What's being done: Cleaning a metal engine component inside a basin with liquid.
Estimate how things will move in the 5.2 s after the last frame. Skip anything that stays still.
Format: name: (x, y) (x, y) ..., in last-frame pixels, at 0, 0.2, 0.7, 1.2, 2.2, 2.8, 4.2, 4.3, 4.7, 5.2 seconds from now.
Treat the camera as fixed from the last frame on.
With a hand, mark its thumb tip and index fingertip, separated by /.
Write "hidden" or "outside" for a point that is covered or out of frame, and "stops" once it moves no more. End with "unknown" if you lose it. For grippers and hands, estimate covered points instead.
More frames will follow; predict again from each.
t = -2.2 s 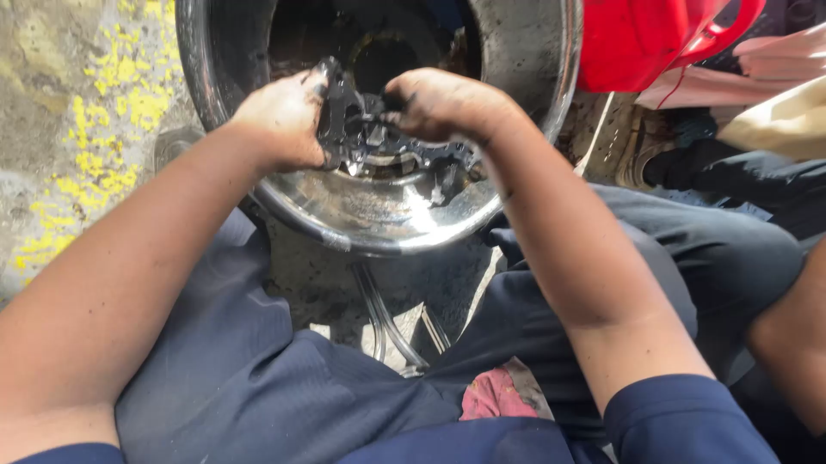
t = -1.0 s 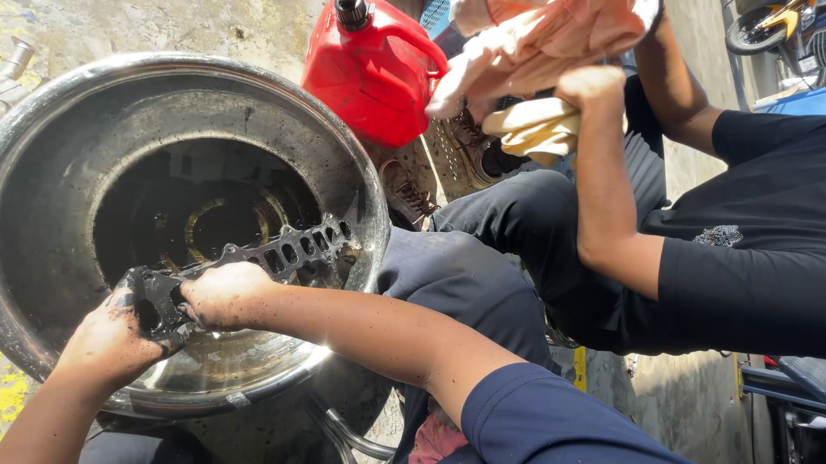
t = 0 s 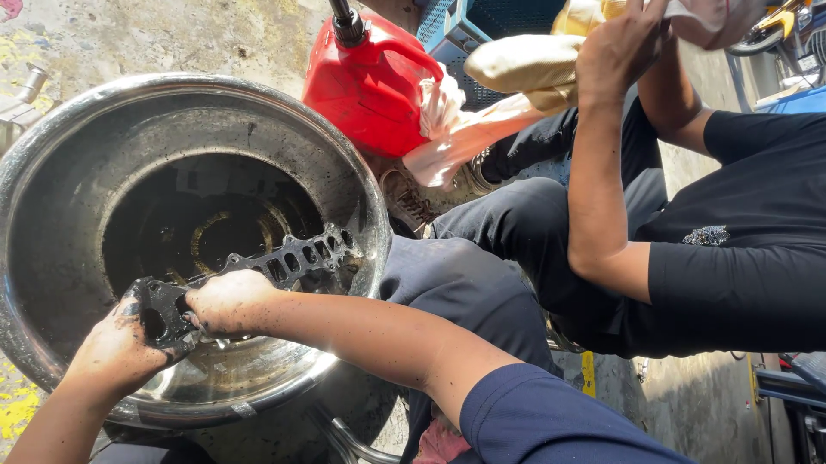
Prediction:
black metal intake manifold: (245, 271) (246, 267) (249, 267) (233, 269) (256, 256) (247, 265) (250, 269) (255, 263) stops
pale pink cloth rag: (465, 135) (465, 135) (465, 135) (465, 135) (465, 135) (465, 135) (465, 135) (465, 135) (427, 143) (423, 148)
small black wire brush: hidden hidden hidden hidden (312, 199) (278, 210) (278, 210) hidden hidden hidden
left hand: (185, 340)/(159, 299) (188, 338)/(160, 299) (190, 337)/(161, 297) (188, 333)/(160, 284) (198, 319)/(161, 267) (207, 319)/(173, 270) (200, 326)/(159, 280) (202, 320)/(166, 278) (202, 323)/(169, 275) (200, 323)/(167, 271)
right hand: (189, 322)/(205, 313) (190, 318)/(205, 312) (190, 318)/(205, 312) (225, 302)/(223, 307) (359, 221)/(363, 204) (300, 262)/(299, 235) (393, 164)/(413, 77) (438, 155)/(453, 122) (439, 159)/(463, 104) (428, 145)/(441, 115)

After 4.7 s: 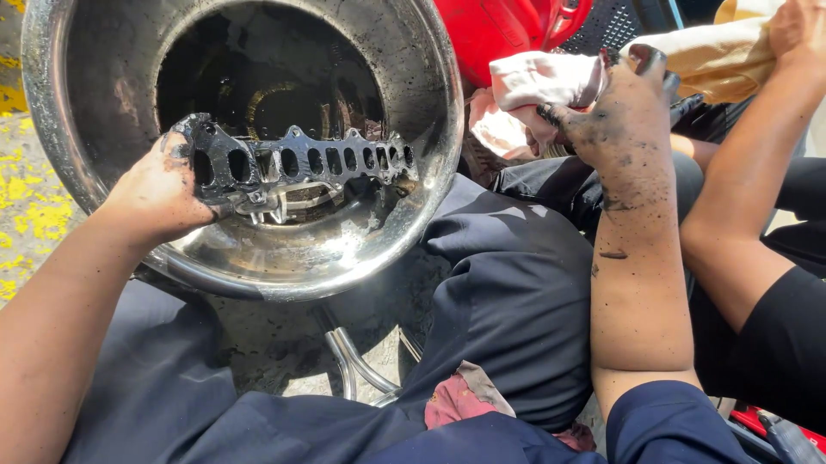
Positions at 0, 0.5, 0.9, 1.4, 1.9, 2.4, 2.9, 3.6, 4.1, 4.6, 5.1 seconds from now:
black metal intake manifold: (299, 164) (303, 165) (302, 163) (274, 157) (225, 176) (221, 188) (227, 180) (229, 192) (230, 191) (236, 194) (240, 194)
pale pink cloth rag: (536, 97) (524, 102) (497, 107) (366, 141) (354, 140) (351, 137) (361, 128) (348, 133) (363, 127) (347, 132) (356, 136)
left hand: (231, 205)/(210, 141) (230, 204)/(209, 136) (229, 208)/(203, 122) (216, 199)/(181, 115) (216, 202)/(182, 121) (214, 210)/(183, 128) (205, 197)/(163, 140) (223, 234)/(186, 176) (213, 231)/(187, 174) (219, 232)/(191, 179) (225, 236)/(188, 170)
right hand: (549, 116)/(603, 64) (543, 97)/(572, 69) (525, 106)/(541, 92) (397, 90)/(390, 110) (270, 125)/(265, 130) (270, 214)/(228, 160) (248, 208)/(211, 149) (256, 171)/(256, 157) (268, 186)/(252, 167) (272, 198)/(255, 169) (249, 174)/(262, 144)

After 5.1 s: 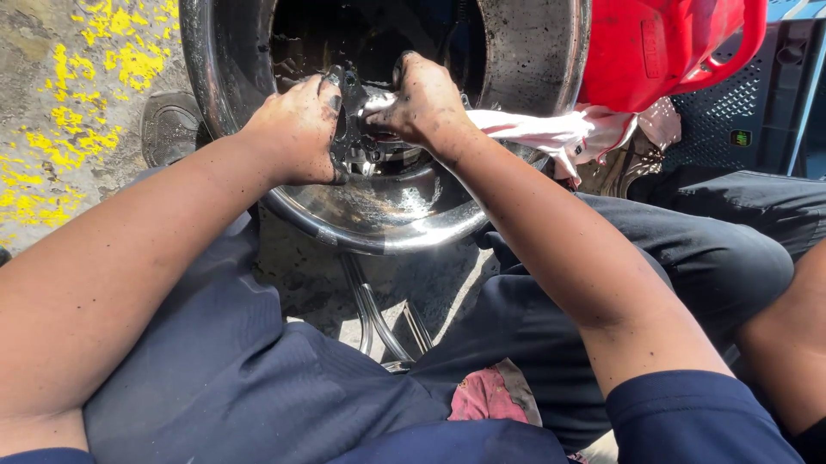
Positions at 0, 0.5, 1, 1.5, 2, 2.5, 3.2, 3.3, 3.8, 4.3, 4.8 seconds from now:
black metal intake manifold: (364, 137) (366, 134) (367, 141) (359, 136) (361, 132) (394, 130) (356, 133) (359, 135) (370, 143) (384, 120) (374, 137)
pale pink cloth rag: (529, 130) (532, 126) (553, 131) (525, 126) (520, 131) (493, 119) (419, 128) (409, 118) (533, 146) (534, 144) (524, 147)
left hand: (334, 171)/(327, 94) (334, 171)/(322, 98) (336, 169)/(324, 101) (335, 171)/(323, 99) (337, 172)/(325, 108) (329, 162)/(324, 98) (328, 173)/(321, 103) (328, 174)/(324, 103) (339, 181)/(328, 110) stops
right hand: (376, 121)/(400, 97) (386, 142)/(386, 131) (402, 150)/(412, 136) (402, 144)/(395, 127) (407, 134)/(382, 126) (445, 117)/(430, 99) (393, 137)/(363, 126) (402, 131)/(382, 122) (426, 152)/(395, 117) (387, 165)/(385, 152) (414, 166)/(390, 161)

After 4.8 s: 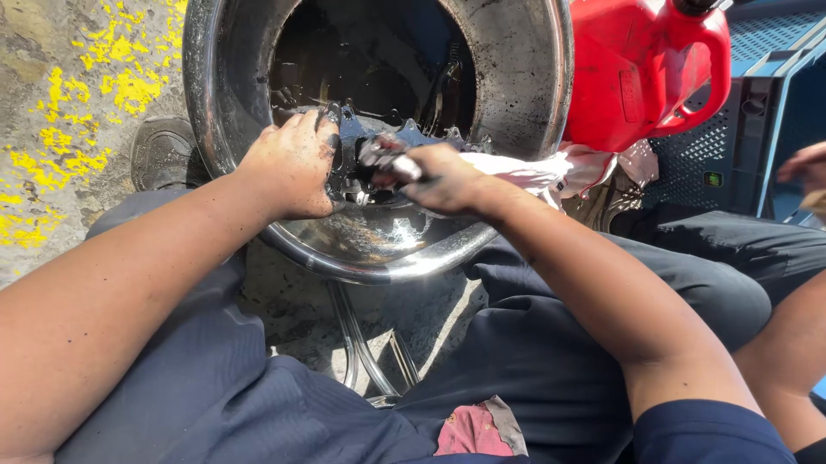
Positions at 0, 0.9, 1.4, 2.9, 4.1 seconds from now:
black metal intake manifold: (368, 157) (394, 169) (403, 155) (379, 156) (403, 159)
pale pink cloth rag: (514, 171) (568, 184) (626, 197) stops
left hand: (325, 198)/(324, 134) (324, 194)/(328, 135) (334, 181)/(318, 122) (327, 195)/(347, 167) (326, 186)/(350, 164)
right hand: (407, 186)/(382, 180) (630, 209)/(623, 187) (708, 176)/(776, 176) (423, 163)/(419, 136) (434, 134)/(444, 141)

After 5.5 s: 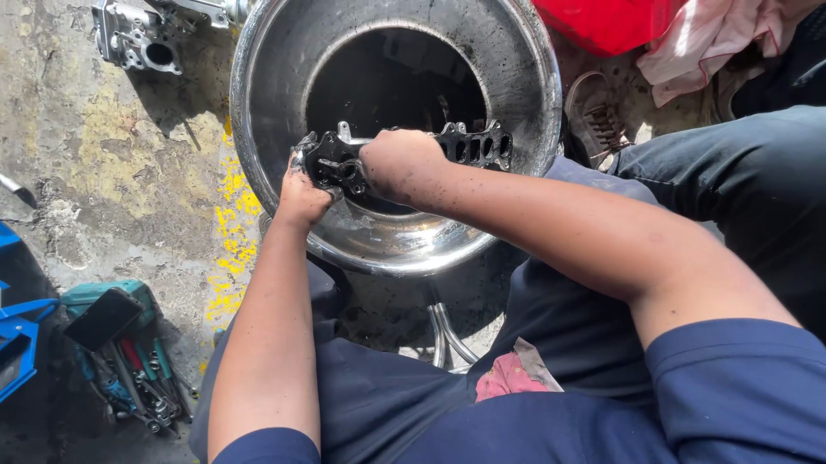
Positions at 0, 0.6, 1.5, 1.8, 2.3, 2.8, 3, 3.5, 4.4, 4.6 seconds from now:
black metal intake manifold: (400, 152) (405, 163) (381, 182) (408, 186) (413, 180) (417, 166) (418, 170) (407, 179) (404, 191) (408, 189)
small black wire brush: (338, 168) (345, 169) (353, 170) (337, 165) (299, 163) (299, 189) (319, 194) (327, 196) stops
left hand: (344, 185)/(316, 137) (359, 197)/(329, 151) (351, 183)/(336, 155) (358, 179)/(325, 160) (323, 168)/(322, 163) (305, 214)/(288, 215) (315, 240)/(306, 232) (312, 229)/(306, 227) (316, 231)/(298, 234) (319, 220)/(307, 231)
right hand: (379, 178)/(389, 183) (349, 194)/(342, 188) (389, 184)/(392, 187) (365, 189)/(361, 190) (384, 218)/(390, 149) (407, 194)/(393, 139) (406, 194)/(394, 134) (400, 197)/(384, 157) (375, 216)/(371, 171) (363, 218)/(365, 166)

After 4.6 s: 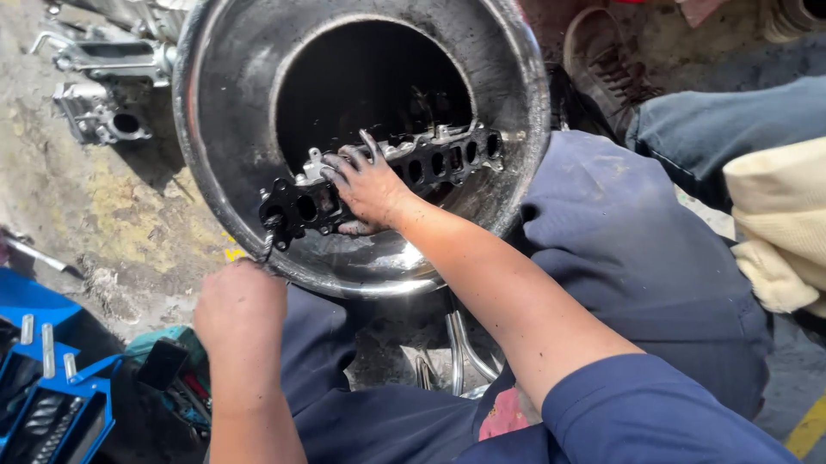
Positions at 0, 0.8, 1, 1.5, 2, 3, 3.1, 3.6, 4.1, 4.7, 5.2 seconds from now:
black metal intake manifold: (385, 178) (381, 148) (396, 149) (388, 149) (408, 138) (390, 134) (387, 122) (390, 144) stops
small black wire brush: (270, 238) hidden hidden hidden hidden hidden hidden (288, 201) (293, 192) hidden hidden
left hand: (263, 269)/(260, 277) (289, 221)/(287, 225) (298, 221)/(296, 215) (306, 212)/(303, 209) (333, 199)/(332, 192) (313, 191)/(322, 198) (305, 173)/(317, 187) (296, 209)/(302, 231) (303, 211)/(304, 220) (286, 221)/(286, 218) (297, 213)/(296, 217)
right hand: (343, 225)/(330, 167) (327, 177)/(303, 142) (347, 169)/(328, 145) (341, 172)/(321, 140) (361, 146)/(341, 130) (340, 141)/(326, 120) (346, 139)/(332, 116) (343, 160)/(323, 130) (347, 177)/(324, 122) (345, 154)/(329, 129) (345, 162)/(329, 139)

